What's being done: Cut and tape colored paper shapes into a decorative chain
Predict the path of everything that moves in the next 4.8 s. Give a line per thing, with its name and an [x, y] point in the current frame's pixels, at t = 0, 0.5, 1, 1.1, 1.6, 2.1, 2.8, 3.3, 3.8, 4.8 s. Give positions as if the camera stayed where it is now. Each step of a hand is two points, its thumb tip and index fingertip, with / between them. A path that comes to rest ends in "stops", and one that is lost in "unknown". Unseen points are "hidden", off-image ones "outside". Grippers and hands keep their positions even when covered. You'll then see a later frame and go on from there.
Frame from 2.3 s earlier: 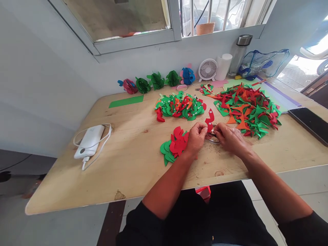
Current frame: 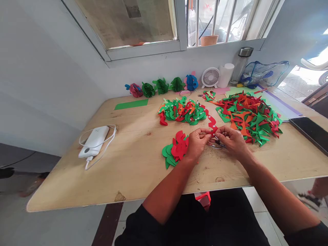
left hand: [214, 134]/[212, 133] [215, 135]/[213, 136] [216, 134]/[215, 134] [216, 135]/[215, 134] [218, 136]/[216, 135] [219, 136]/[216, 135] [218, 135]/[215, 135] [217, 134]/[214, 135] [214, 134]/[213, 135] [210, 130]/[207, 126]
right hand: [215, 133]/[216, 136] [217, 132]/[217, 135] [215, 133]/[215, 136] [215, 133]/[215, 136] [216, 133]/[216, 136] [216, 133]/[216, 136] [216, 134]/[216, 136] [215, 134]/[215, 136] [221, 130]/[219, 127] [216, 133]/[217, 138]

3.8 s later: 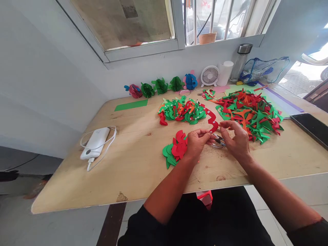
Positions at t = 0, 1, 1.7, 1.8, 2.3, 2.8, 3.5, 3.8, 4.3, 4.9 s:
red paper cutout chain: [213, 122] [211, 123] [205, 131] [205, 130] [204, 133] [207, 137] [209, 138] [209, 139] [210, 139] [214, 140]
left hand: [214, 132]/[212, 133] [210, 128]/[206, 125] [207, 130]/[203, 125] [207, 130]/[202, 125] [208, 130]/[203, 128] [209, 134]/[207, 131] [210, 136]/[209, 132] [210, 137]/[210, 133] [210, 137]/[210, 133] [216, 138]/[215, 132]
right hand: [221, 129]/[219, 125] [216, 132]/[217, 136] [210, 137]/[214, 142] [212, 135]/[214, 141] [220, 129]/[220, 134] [220, 134]/[217, 135] [219, 136]/[217, 137] [218, 136]/[218, 138] [219, 135]/[220, 138] [216, 130]/[218, 132]

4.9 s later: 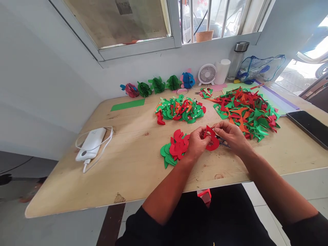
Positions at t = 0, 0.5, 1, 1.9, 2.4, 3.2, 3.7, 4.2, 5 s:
left hand: [214, 137]/[213, 131] [218, 137]/[214, 135] [218, 133]/[214, 133] [210, 130]/[213, 134] [207, 132]/[208, 133] [211, 131]/[208, 131] [211, 131]/[210, 131] [213, 131]/[212, 131] [214, 131]/[213, 131]

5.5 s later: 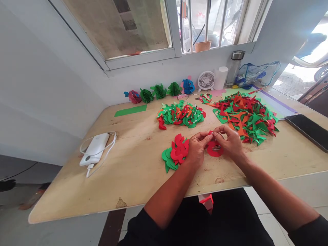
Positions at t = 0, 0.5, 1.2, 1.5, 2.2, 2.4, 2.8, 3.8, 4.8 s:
red paper cutout chain: [215, 147] [213, 148] [213, 149] [206, 144] [205, 145] [205, 146] [206, 146] [208, 149] [207, 149]
left hand: [214, 135]/[212, 135] [213, 135]/[210, 136] [215, 135]/[212, 137] [204, 132]/[202, 133] [204, 134]/[202, 135] [205, 135]/[203, 135] [206, 135]/[204, 135] [209, 138]/[208, 139] [209, 137]/[207, 138]
right hand: [214, 133]/[215, 136] [214, 134]/[214, 136] [214, 133]/[214, 138] [219, 130]/[219, 134] [216, 138]/[213, 138] [218, 138]/[214, 138] [220, 140]/[215, 140] [222, 141]/[217, 144] [222, 142]/[217, 143]

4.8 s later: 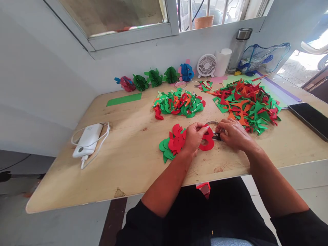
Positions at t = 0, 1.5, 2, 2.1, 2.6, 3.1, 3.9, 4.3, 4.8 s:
left hand: [209, 127]/[207, 129] [209, 128]/[208, 129] [208, 128]/[207, 129] [209, 128]/[208, 129] [214, 140]/[215, 140] stops

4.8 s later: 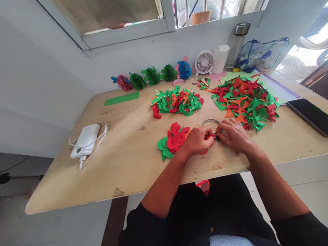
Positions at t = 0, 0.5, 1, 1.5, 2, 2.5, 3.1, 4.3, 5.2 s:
red paper cutout chain: [208, 141] [208, 141] [208, 141] [202, 132] [194, 126] [202, 123] [205, 122] stops
left hand: [212, 139]/[214, 139] [212, 140]/[213, 140] [212, 140]/[214, 140] [202, 121]/[201, 121] [193, 115]/[191, 118] [207, 121]/[206, 121] [213, 122]/[212, 122] stops
right hand: [219, 133]/[217, 135] [218, 133]/[220, 137] [219, 131]/[221, 133] [222, 124]/[222, 128] [202, 130]/[204, 133] [210, 125]/[210, 127] [213, 121]/[213, 123] [213, 122]/[213, 123] [215, 121]/[212, 125]

